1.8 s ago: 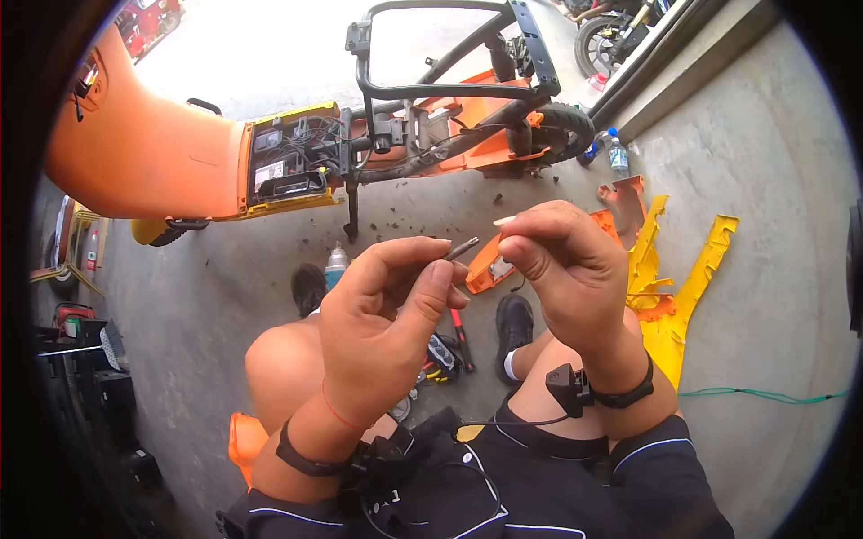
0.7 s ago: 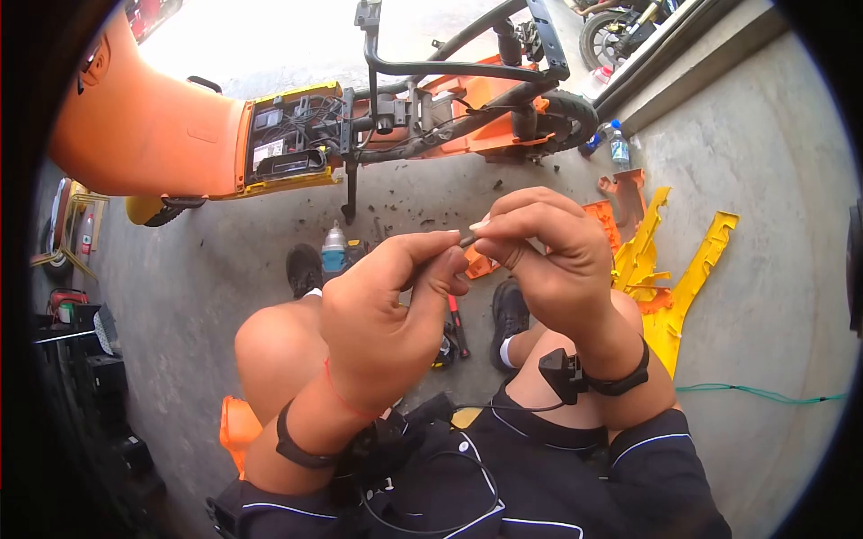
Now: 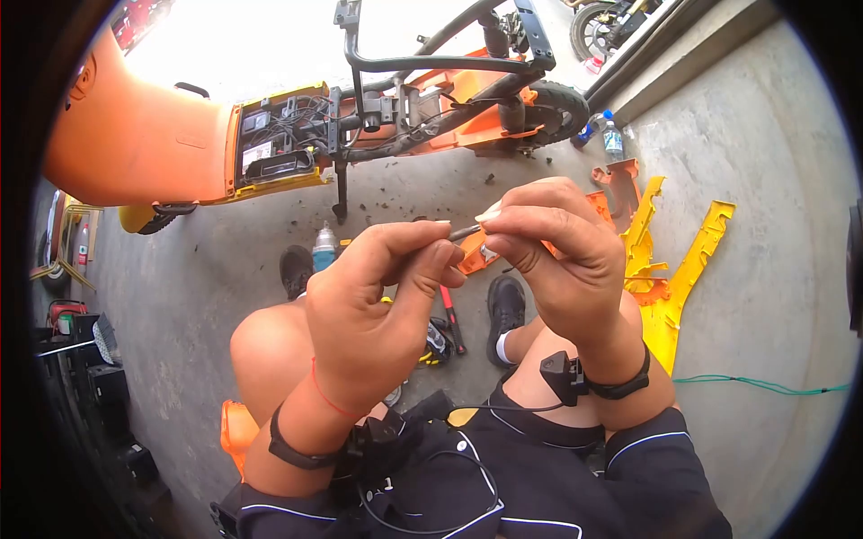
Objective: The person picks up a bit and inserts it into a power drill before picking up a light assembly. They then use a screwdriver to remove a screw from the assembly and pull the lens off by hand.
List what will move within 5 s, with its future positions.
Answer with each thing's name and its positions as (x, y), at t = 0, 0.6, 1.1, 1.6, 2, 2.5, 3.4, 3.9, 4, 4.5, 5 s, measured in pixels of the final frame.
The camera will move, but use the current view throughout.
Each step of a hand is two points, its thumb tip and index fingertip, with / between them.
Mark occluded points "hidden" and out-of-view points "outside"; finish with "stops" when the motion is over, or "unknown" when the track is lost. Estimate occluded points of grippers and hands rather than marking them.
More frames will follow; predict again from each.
metal screwdriver bit: (461, 233) (438, 239) (462, 255) (458, 248) (456, 246) (452, 249) (454, 255) (448, 249) (453, 247) (455, 248) (437, 248)
left hand: (443, 253)/(441, 235) (408, 251)/(417, 236) (446, 273)/(447, 260) (440, 261)/(437, 245) (439, 257)/(435, 247) (444, 261)/(439, 250) (438, 261)/(435, 253) (427, 253)/(428, 253) (430, 249)/(431, 252) (430, 256)/(429, 250) (410, 240)/(418, 250)
right hand: (489, 243)/(492, 222) (647, 155)/(628, 146) (482, 260)/(484, 246) (575, 184)/(566, 171) (480, 253)/(488, 236) (471, 251)/(472, 245) (473, 250)/(479, 244) (515, 232)/(520, 209) (486, 251)/(492, 234) (504, 230)/(502, 228) (573, 208)/(572, 182)

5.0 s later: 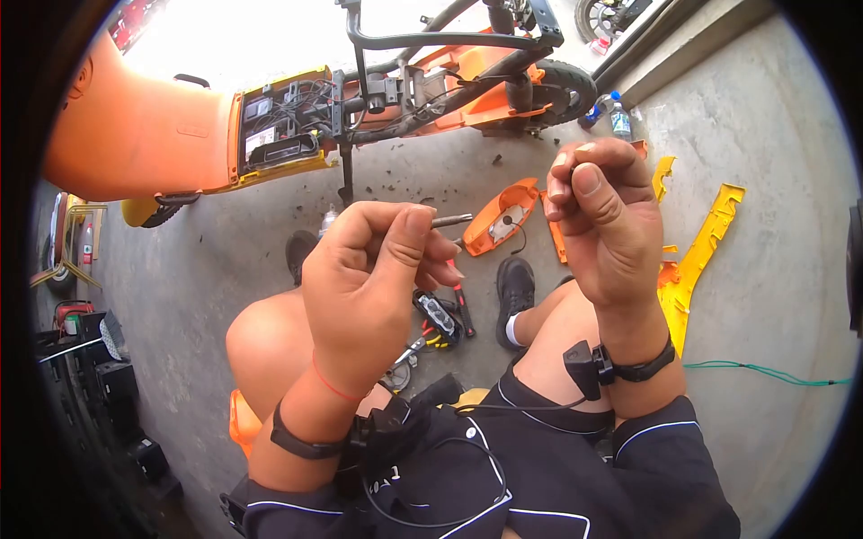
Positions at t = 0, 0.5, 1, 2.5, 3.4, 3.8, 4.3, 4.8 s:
metal screwdriver bit: (449, 220) (450, 218) (439, 216) (460, 231) (444, 234) stops
left hand: (421, 211)/(428, 223) (411, 197)/(436, 222) (401, 187)/(432, 225) (442, 204)/(452, 241) (426, 206)/(433, 250) (441, 213)/(446, 255) (431, 210)/(438, 254) (432, 211)/(438, 251)
right hand: (590, 178)/(588, 151) (553, 196)/(521, 218) (515, 219)/(512, 184) (485, 239)/(491, 220) (523, 202)/(525, 188) (469, 244)/(467, 231) (469, 246)/(479, 233) (472, 230)/(476, 222)

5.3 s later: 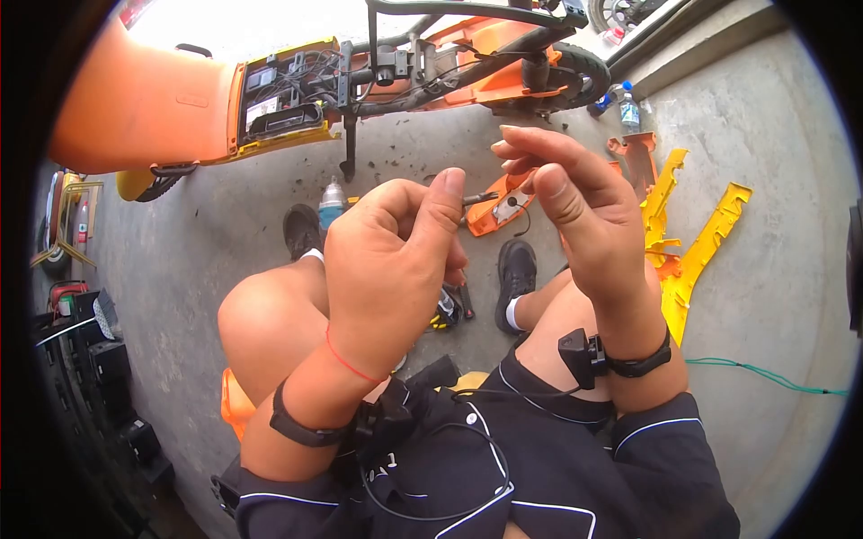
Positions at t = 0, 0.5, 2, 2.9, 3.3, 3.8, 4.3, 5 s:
metal screwdriver bit: (475, 198) hidden (483, 211) (501, 218) (497, 214) (498, 213) (471, 188) (462, 197)
left hand: (455, 173)/(455, 221) (453, 188)/(431, 220) (461, 193)/(455, 221) (481, 214)/(472, 225) (471, 211)/(463, 219) (481, 211)/(462, 226) (451, 178)/(442, 218) (478, 219)/(459, 234)
right hand: (546, 168)/(519, 141) (521, 203)/(524, 192) (536, 186)/(524, 202) (506, 226)/(494, 156) (509, 232)/(492, 217) (531, 218)/(531, 202) (548, 201)/(549, 171) (525, 226)/(505, 213)

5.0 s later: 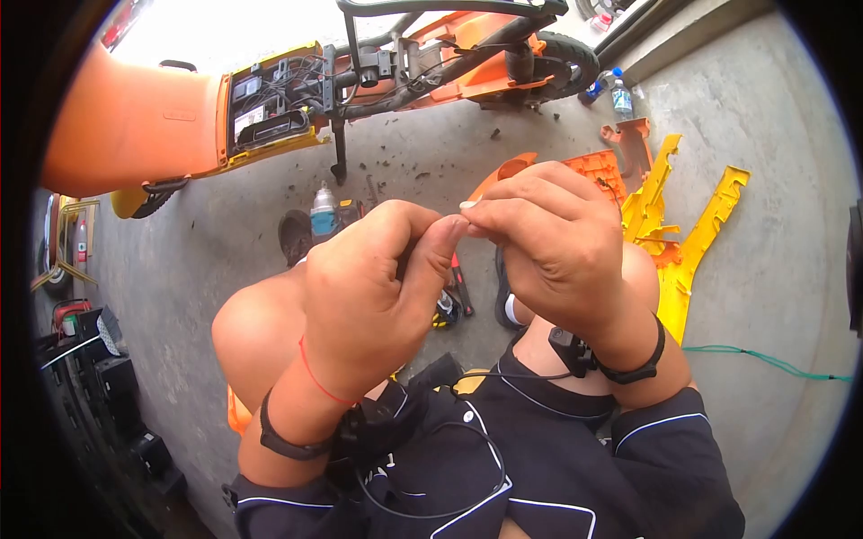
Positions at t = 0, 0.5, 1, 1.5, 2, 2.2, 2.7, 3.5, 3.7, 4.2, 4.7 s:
metal screwdriver bit: (435, 201) (430, 207) (452, 209) (469, 225) (426, 197) (380, 157) (250, 110) (353, 90) (325, 105) (242, 133) hidden
left hand: (452, 223)/(435, 239) (405, 194)/(407, 233) (413, 172)/(441, 240) (434, 184)/(463, 252) (401, 181)/(423, 235) (357, 150)/(388, 196) (227, 117)/(270, 147) (319, 98)/(336, 122) (301, 110)/(329, 118) (235, 120)/(250, 117) (196, 138)/(212, 119)
right hand: (506, 225)/(482, 214) (575, 183)/(576, 160) (503, 212)/(499, 191) (492, 231)/(493, 198) (650, 115)/(621, 104) (615, 117)/(587, 139) (489, 329)/(487, 329) (540, 29)/(526, 95) (466, 186)/(470, 181) (445, 254)/(453, 242) (434, 301)/(443, 282)

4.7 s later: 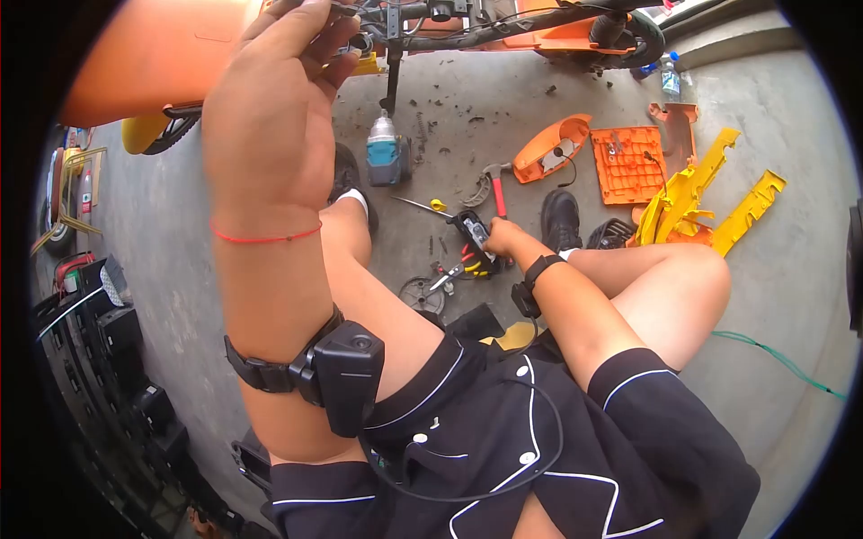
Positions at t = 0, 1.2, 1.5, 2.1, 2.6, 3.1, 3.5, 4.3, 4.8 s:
teal cordless power drill: (384, 151) (384, 151) (384, 151) (376, 154) (373, 164) (375, 153) (370, 166) hidden hidden
left hand: (307, 2)/outside (307, 58)/(283, 72) (265, 65)/(251, 79) (330, 59)/(324, 56) (366, 48)/(359, 44) (362, 49)/(358, 48) (343, 36)/(326, 52) (364, 35)/(342, 42) (362, 38)/(343, 46)
right hand: (483, 249)/(492, 230) (400, 78)/(403, 70) (391, 88)/(395, 88) (382, 98)/(380, 103) (373, 107)/(371, 113) (387, 100)/(386, 103) (382, 108)/(386, 107) (358, 131)/(371, 105) (359, 157)/(408, 139)

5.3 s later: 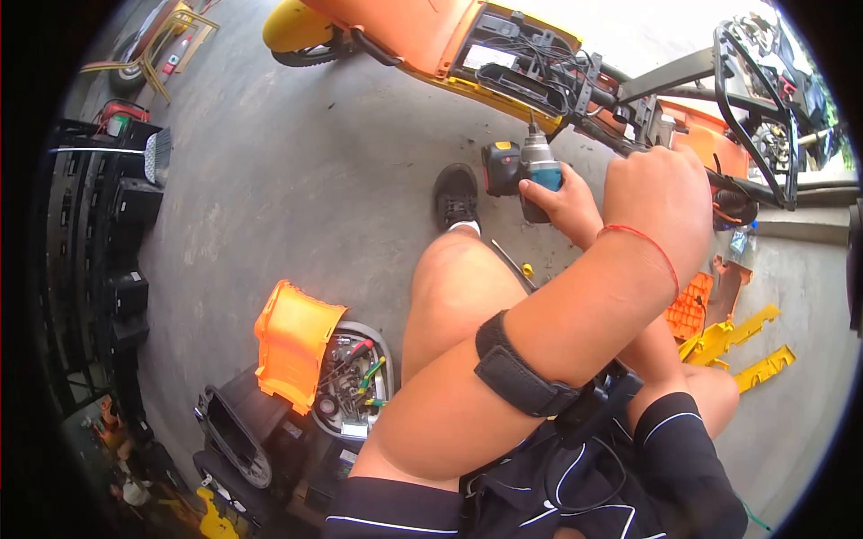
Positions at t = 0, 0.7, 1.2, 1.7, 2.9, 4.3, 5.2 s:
metal screwdriver bit: (531, 119) (351, 178) (361, 180) (361, 180) (361, 180) hidden hidden
teal cordless power drill: (538, 171) (385, 200) (391, 204) (391, 204) (391, 204) (391, 204) hidden
black light assembly with clear lens: hidden hidden hidden (550, 302) hidden (813, 394) (796, 310)
left hand: (691, 193)/(667, 184) (614, 162)/(604, 154) (619, 179)/(609, 172) (635, 190)/(606, 165) (780, 312)/(768, 272) (773, 357)/(763, 339) (727, 170)/(748, 166)
right hand: (526, 189)/(545, 178) (377, 221)/(397, 193) (527, 181)/(521, 190) (529, 304)/(563, 298) (759, 339)/(765, 294) (779, 391)/(801, 312) (748, 283)/(743, 272)

